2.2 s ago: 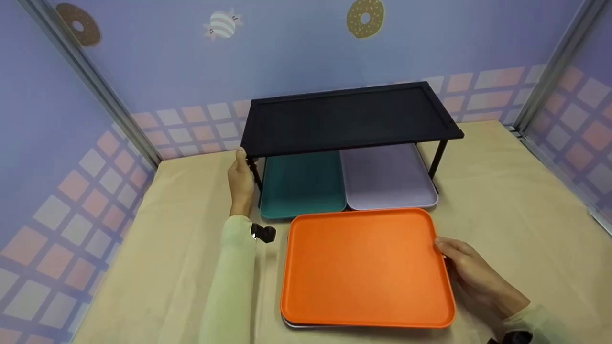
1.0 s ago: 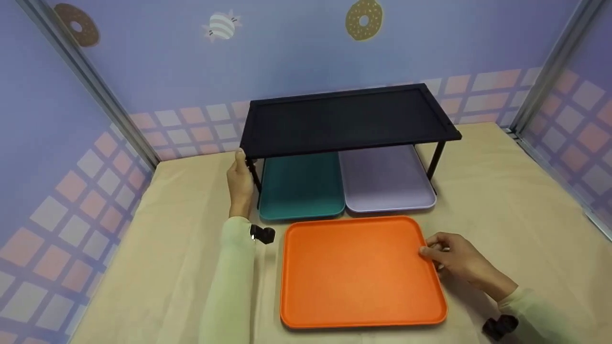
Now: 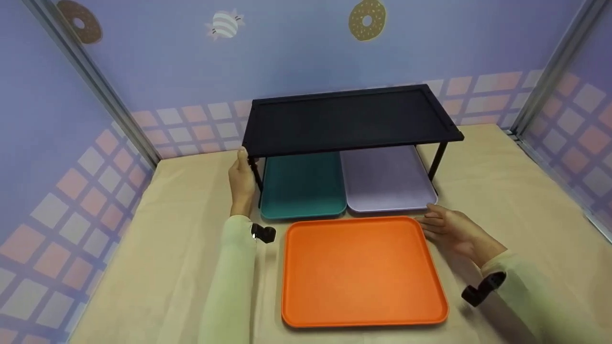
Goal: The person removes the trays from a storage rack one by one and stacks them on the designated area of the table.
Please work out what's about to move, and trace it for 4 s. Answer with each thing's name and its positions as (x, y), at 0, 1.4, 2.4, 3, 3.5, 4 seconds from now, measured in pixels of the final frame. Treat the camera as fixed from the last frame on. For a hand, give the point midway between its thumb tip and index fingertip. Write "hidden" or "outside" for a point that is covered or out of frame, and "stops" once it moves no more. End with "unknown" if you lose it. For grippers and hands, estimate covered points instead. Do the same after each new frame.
right hand: (419, 206) (412, 185) (411, 181) (414, 181) (420, 182) (424, 186)

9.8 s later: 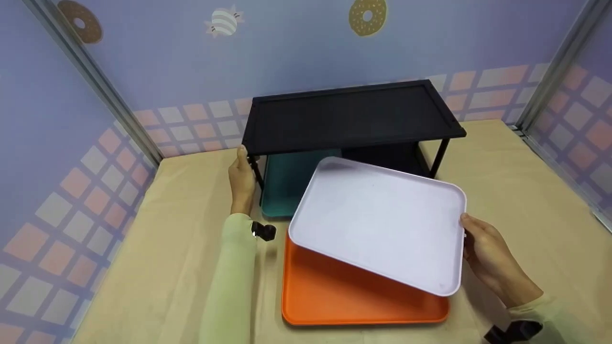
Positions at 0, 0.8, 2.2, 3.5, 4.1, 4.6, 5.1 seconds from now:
lavender tray: (381, 224) (378, 235) (369, 263) (365, 266) stops
right hand: (451, 215) (443, 218) (426, 233) (421, 237) (421, 225) (389, 186) (353, 182)

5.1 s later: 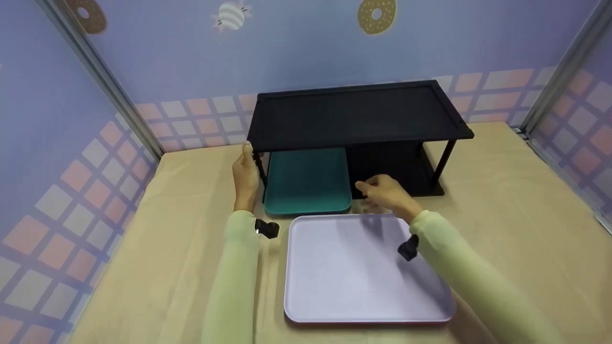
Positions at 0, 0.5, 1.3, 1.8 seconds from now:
teal tray: (308, 176) (308, 176) (319, 172) hidden
right hand: (358, 182) (345, 188) (356, 179) unknown

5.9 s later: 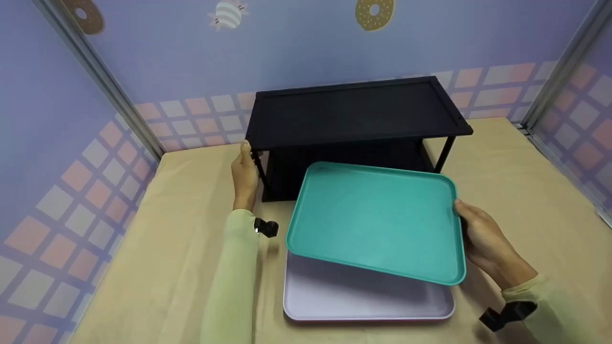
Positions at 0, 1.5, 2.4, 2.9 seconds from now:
teal tray: (378, 221) (370, 257) (367, 261) (367, 262)
right hand: (442, 199) (425, 215) (423, 221) (424, 221)

